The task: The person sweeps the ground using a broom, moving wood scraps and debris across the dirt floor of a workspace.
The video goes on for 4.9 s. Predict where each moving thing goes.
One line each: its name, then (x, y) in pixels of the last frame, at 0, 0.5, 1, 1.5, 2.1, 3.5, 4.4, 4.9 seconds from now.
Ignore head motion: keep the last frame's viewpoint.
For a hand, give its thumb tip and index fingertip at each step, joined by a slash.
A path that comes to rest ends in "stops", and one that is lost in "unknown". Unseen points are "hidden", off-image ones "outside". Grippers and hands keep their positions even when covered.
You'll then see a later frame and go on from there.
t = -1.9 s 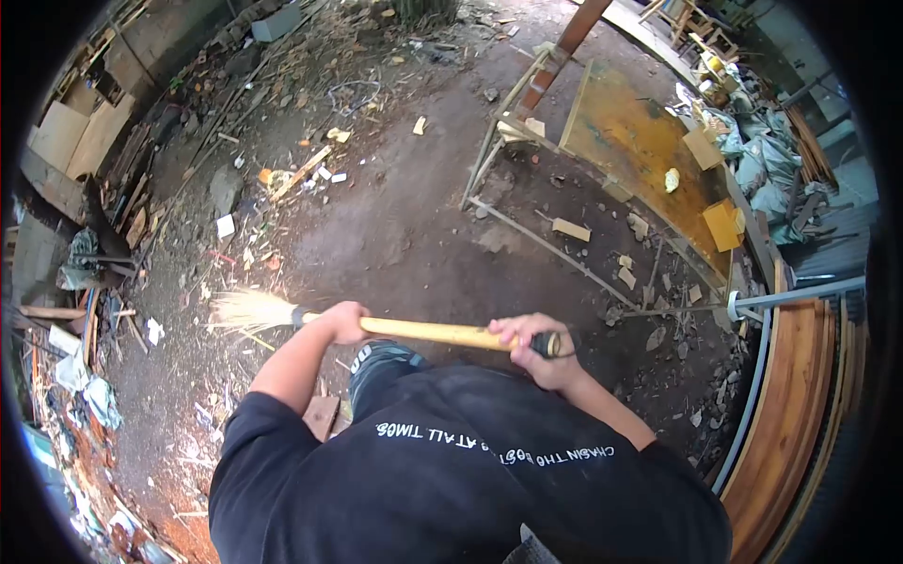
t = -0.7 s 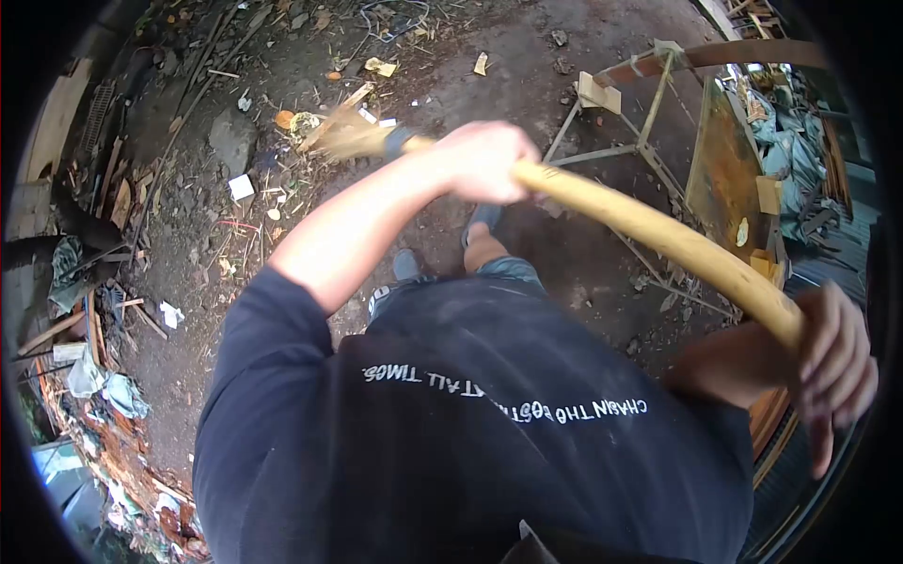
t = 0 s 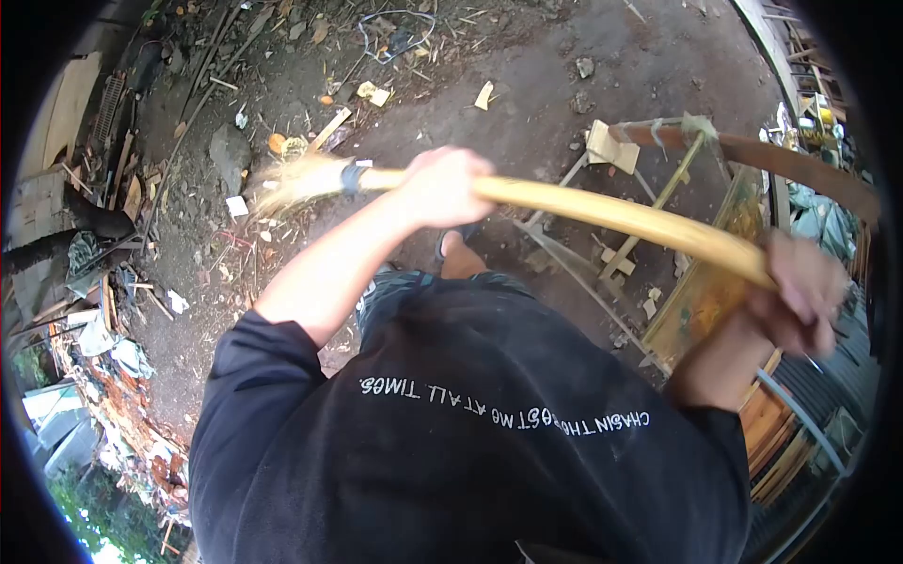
straw broom with wooden handle: (459, 186) (483, 164) (626, 11) outside outside (232, 137) (279, 177) (444, 179)
long pale wooden slat: (326, 134) (326, 134) (326, 134) (326, 134) (326, 134) (232, 154) (254, 155) (254, 155)
loop of white wire: (395, 35) (395, 35) outside hidden hidden (254, 346) stops
left hand: (484, 203)/(479, 198) (479, 185)/(474, 180) (604, 57)/(606, 52) (486, 31)/(479, 31) (487, 33)/(475, 34) (333, 109)/(326, 107) (379, 162)/(366, 153) (466, 192)/(452, 188)
right hand: (816, 347)/(814, 331) (653, 203)/(653, 201) (862, 319)/(867, 301) unknown

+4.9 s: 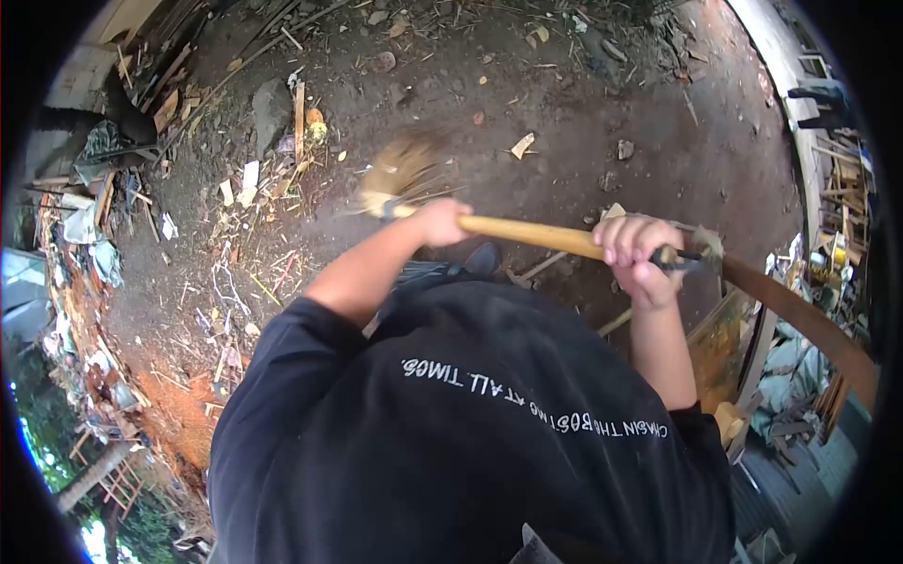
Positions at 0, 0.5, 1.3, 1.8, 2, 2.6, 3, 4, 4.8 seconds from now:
straw broom with wooden handle: (463, 224) (421, 164) (191, 122) (171, 194) (167, 140) (160, 202) (218, 195) (373, 281) (222, 226)
long pale wooden slat: (299, 120) (299, 120) (140, 167) (282, 150) stops
crushed orange plastic container: (316, 124) (263, 163) (161, 192) hidden hidden hidden hidden hidden hidden
left hand: (476, 236)/(465, 228) (463, 167)/(460, 159) (255, 119)/(254, 111) (210, 195)/(211, 192) (216, 135)/(216, 127) (179, 202)/(180, 198) (267, 202)/(266, 199) (403, 275)/(399, 269) (271, 227)/(271, 224)
right hand: (635, 273)/(640, 263) (736, 457)/(754, 401) (21, 305)/(25, 253) (75, 97)/(97, 76) unknown

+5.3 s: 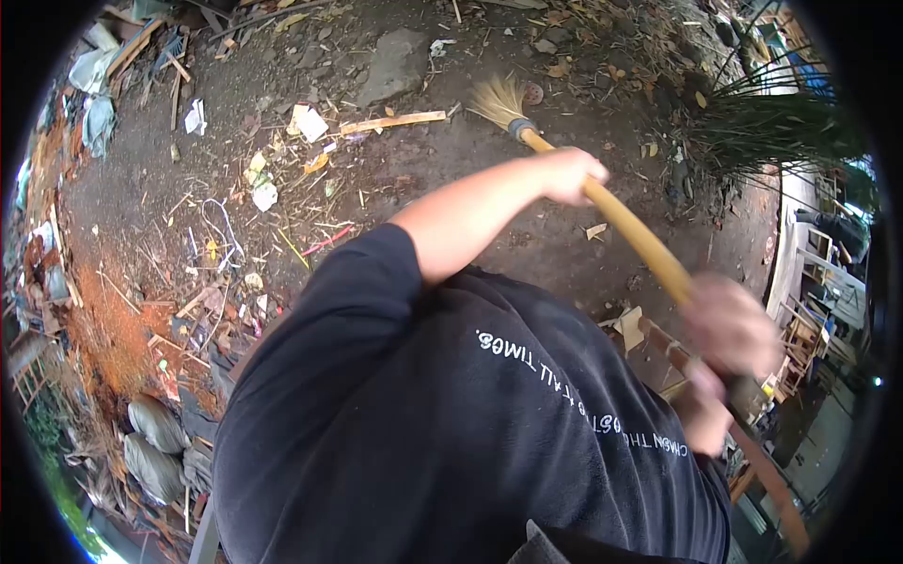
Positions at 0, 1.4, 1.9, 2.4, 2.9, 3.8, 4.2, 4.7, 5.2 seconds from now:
straw broom with wooden handle: (587, 185) (557, 274) (664, 381) (690, 417) (511, 365) (434, 379) (441, 327) (413, 425) (372, 417)
left hand: (581, 205)/(580, 197) (534, 277)/(532, 260) (618, 346)/(614, 331) (646, 382)/(641, 367) (489, 336)/(487, 327) (420, 316)/(416, 307) (452, 310)/(450, 299) (434, 396)/(430, 385) (375, 388)/(369, 381)
right hand: (699, 391)/(712, 366) (732, 361)/(725, 351) (706, 459)/(711, 455) (730, 477)/(739, 473) (607, 467)/(617, 463) (535, 540)/(547, 531) (497, 472)/(511, 470) outside (464, 493)/(468, 494)

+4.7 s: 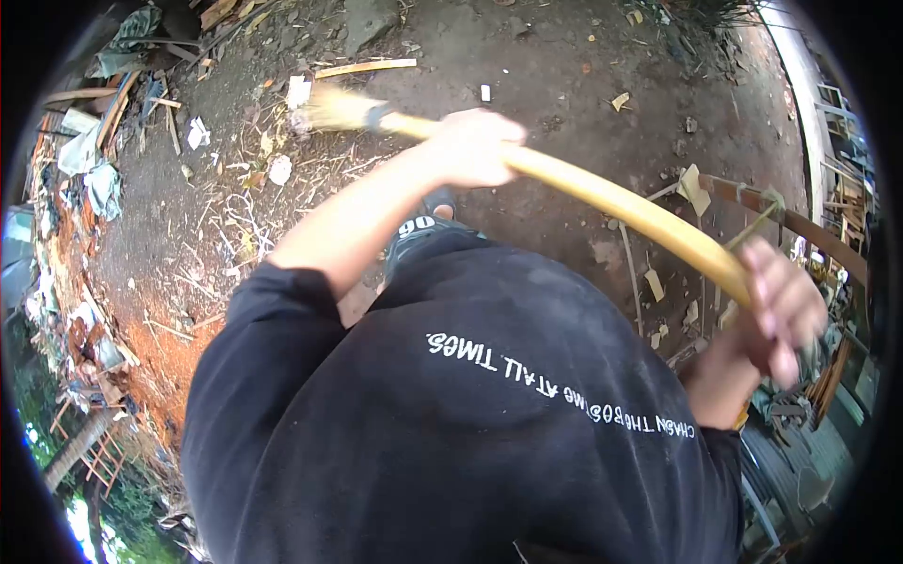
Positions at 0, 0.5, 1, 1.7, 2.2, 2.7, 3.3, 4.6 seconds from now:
straw broom with wooden handle: (487, 148) (439, 245) (435, 284) (316, 261) (242, 279) (268, 247) (299, 221) (333, 297)
left hand: (509, 170)/(499, 159) (440, 243)/(431, 237) (461, 279)/(455, 267) (377, 257)/(372, 244) (307, 263)/(301, 253) (303, 248)/(301, 243) (339, 215)/(336, 210) (398, 302)/(391, 290)
right hand: (763, 359)/(769, 340) (602, 311)/(609, 309) (546, 403)/(567, 405) (323, 415)/(338, 415) (359, 558)/(369, 539) (363, 264)/(366, 256) (314, 295)/(322, 296) outside

